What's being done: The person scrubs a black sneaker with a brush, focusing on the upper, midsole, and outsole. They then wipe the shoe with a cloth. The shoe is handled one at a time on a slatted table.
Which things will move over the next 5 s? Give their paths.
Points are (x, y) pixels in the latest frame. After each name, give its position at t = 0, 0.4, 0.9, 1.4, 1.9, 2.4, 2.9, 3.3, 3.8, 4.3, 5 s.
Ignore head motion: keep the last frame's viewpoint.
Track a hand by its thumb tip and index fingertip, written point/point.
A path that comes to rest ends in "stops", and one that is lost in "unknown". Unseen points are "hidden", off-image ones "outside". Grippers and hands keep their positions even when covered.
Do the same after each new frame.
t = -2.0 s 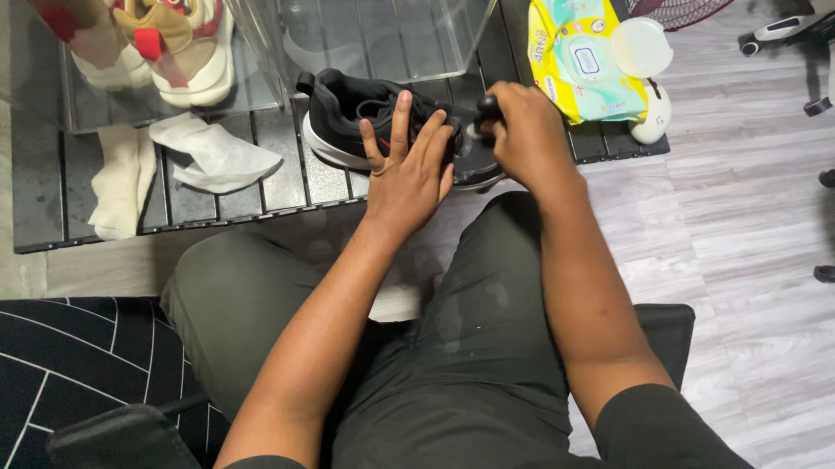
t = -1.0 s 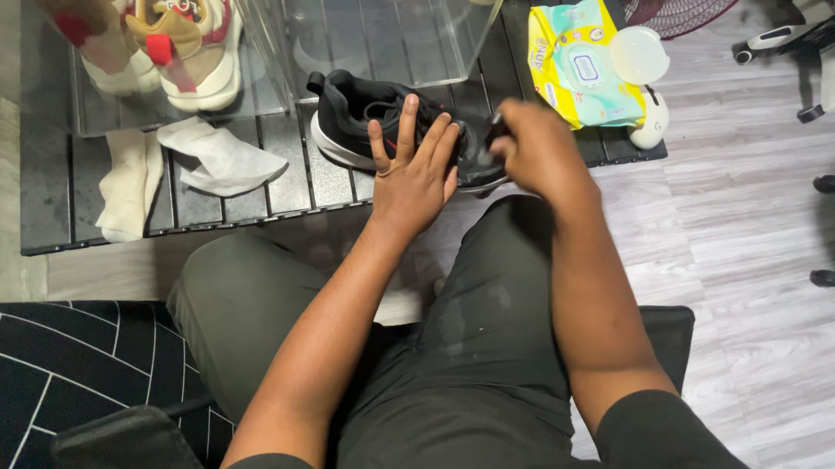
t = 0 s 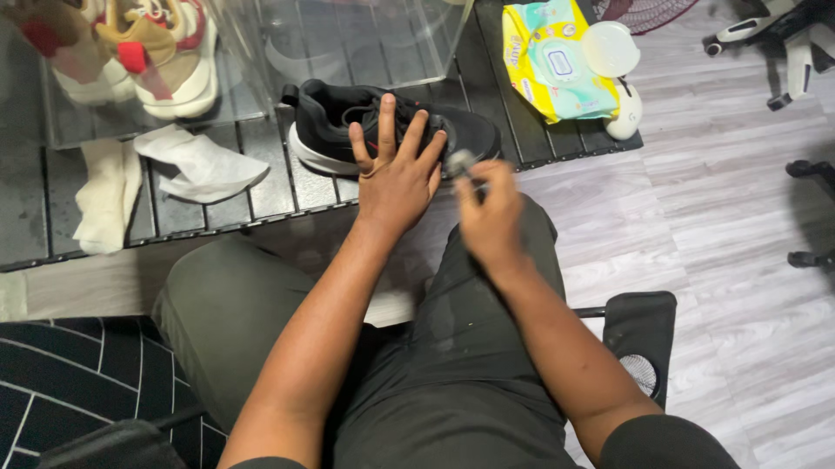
black-handled shoe brush: (467, 172) (457, 187) (496, 127) (455, 147) (479, 105) (469, 123) (449, 100) (464, 108) (509, 92) (493, 91) (519, 119)
right hand: (461, 181)/(478, 171) (445, 192)/(462, 181) (485, 129)/(504, 128) (443, 167)/(468, 160) (467, 112)/(489, 108) (468, 145)/(478, 126) (444, 111)/(459, 93) (455, 121)/(470, 102) (498, 94)/(514, 81) (481, 98)/(491, 89) (511, 124)/(515, 128)

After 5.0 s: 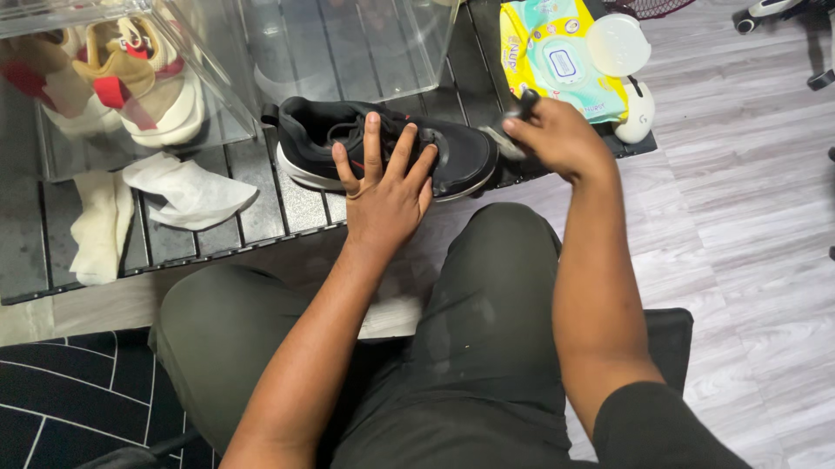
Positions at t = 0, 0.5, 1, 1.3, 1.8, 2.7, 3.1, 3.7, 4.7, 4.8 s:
black sneaker with red swoosh: (384, 150) (384, 148) (380, 147) (382, 149) (380, 148) (380, 149) (379, 147) (377, 147) (403, 154) (380, 154)
black-handled shoe brush: (515, 120) (510, 115) (493, 170) (512, 133) (500, 145) (450, 165) (447, 173) (469, 144) (496, 112) (442, 129)
left hand: (429, 175)/(429, 142) (443, 179)/(428, 143) (446, 182)/(424, 142) (447, 184)/(428, 145) (446, 182)/(425, 142) (442, 184)/(425, 144) (442, 181)/(422, 142) (448, 183)/(426, 139) (350, 225)/(334, 170) (329, 222)/(310, 170)
right hand: (506, 125)/(512, 129) (501, 118)/(503, 108) (483, 173)/(503, 162) (501, 133)/(520, 126) (491, 148)/(505, 138) (452, 179)/(452, 160) (448, 189)/(448, 170) (473, 150)/(475, 141) (494, 107)/(488, 90) (437, 128)/(431, 118)

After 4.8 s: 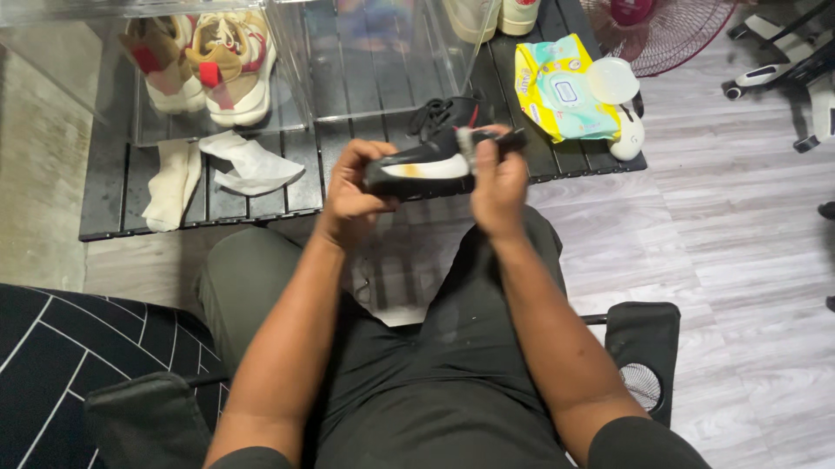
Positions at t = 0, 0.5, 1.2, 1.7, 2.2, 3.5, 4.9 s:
black sneaker with red swoosh: (437, 154) (420, 149) (409, 143) (407, 149) (404, 137) stops
black-handled shoe brush: (488, 142) (426, 145) (406, 122) (425, 103) (448, 97) (404, 126) (433, 129)
left hand: (387, 206)/(379, 160) (386, 202)/(366, 142) (377, 183)/(370, 148) (372, 181)/(371, 152) (376, 166)/(363, 155) (387, 171)/(331, 117) (387, 171)/(338, 118)
right hand: (484, 140)/(479, 133) (417, 149)/(424, 130) (403, 138)/(410, 121) (415, 113)/(428, 100) (441, 104)/(455, 95) (402, 129)/(411, 119) (423, 138)/(424, 125)

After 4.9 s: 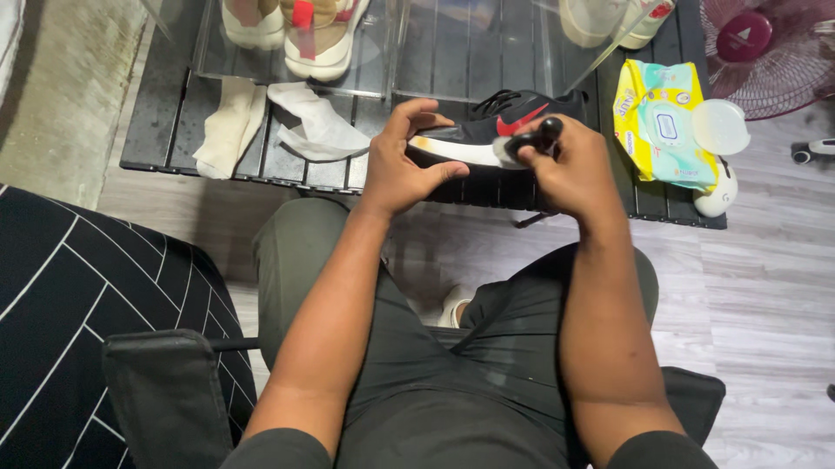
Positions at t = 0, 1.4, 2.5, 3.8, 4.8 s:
black sneaker with red swoosh: (496, 137) (507, 144) (513, 141) stops
black-handled shoe brush: (528, 141) (525, 116) (500, 130) (463, 139) (555, 136)
left hand: (467, 172)/(434, 104) (477, 179)/(434, 92) (478, 180)/(441, 100) (466, 168)/(437, 97) (468, 154)/(472, 139)
right hand: (514, 147)/(520, 134) (508, 118)/(517, 113) (492, 143)/(506, 135) (456, 154)/(468, 143) (533, 141)/(546, 136)

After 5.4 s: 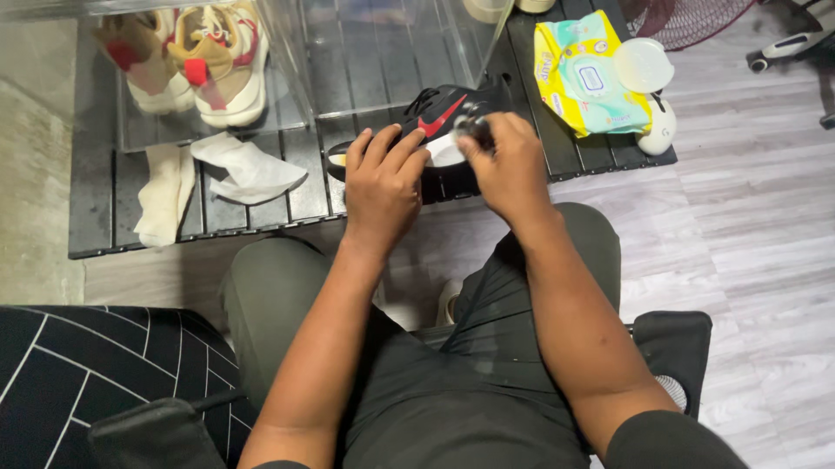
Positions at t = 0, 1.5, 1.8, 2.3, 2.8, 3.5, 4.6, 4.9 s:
black-handled shoe brush: (472, 126) (497, 102) (507, 82) (457, 77) (442, 120) (427, 133) (449, 97) (517, 80)
left hand: (415, 161)/(424, 152) (417, 163)/(425, 155) (417, 166)/(427, 155) (421, 167)/(430, 154) (419, 165)/(426, 154) (419, 165)/(424, 156) (416, 165)/(424, 151) (422, 169)/(417, 170)
right hand: (468, 138)/(487, 129) (490, 113)/(504, 103) (488, 90)/(502, 78) (450, 87)/(460, 78) (445, 134)/(450, 114) (436, 142)/(438, 122) (450, 111)/(458, 101) (501, 90)/(506, 77)

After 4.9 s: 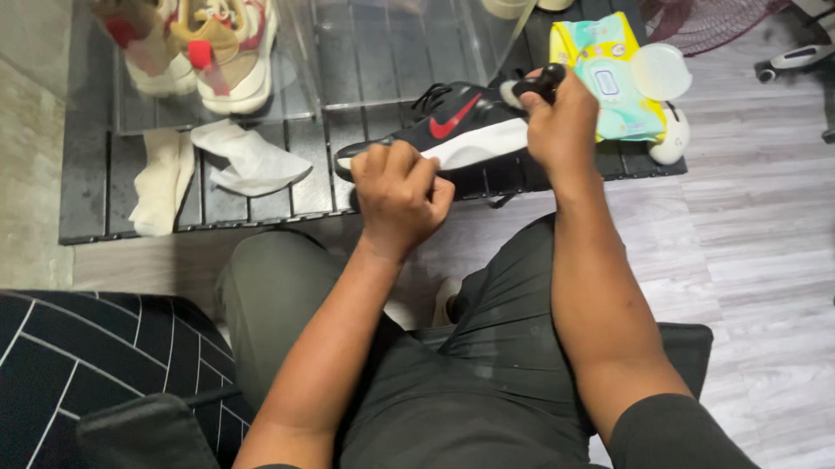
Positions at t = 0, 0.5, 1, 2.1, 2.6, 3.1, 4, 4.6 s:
black sneaker with red swoosh: (441, 134) (440, 143) (441, 143) (442, 141) (445, 142) (447, 143) (432, 148) (434, 142)
black-handled shoe brush: (535, 86) (482, 133) (494, 130) (492, 124) (512, 89) (535, 80) (439, 108) (460, 90)
left hand: (436, 175)/(431, 176) (446, 156)/(436, 154) (441, 154)/(437, 153) (451, 163)/(468, 113) (454, 163)/(451, 116) (457, 167)/(429, 123) (450, 172)/(424, 145) (461, 172)/(415, 112)
right hand: (518, 95)/(524, 82) (495, 140)/(497, 123) (489, 146)/(501, 131) (493, 127)/(506, 117) (498, 101)/(515, 89) (517, 80)/(532, 76) (442, 132)/(462, 126) (466, 104)/(475, 99)

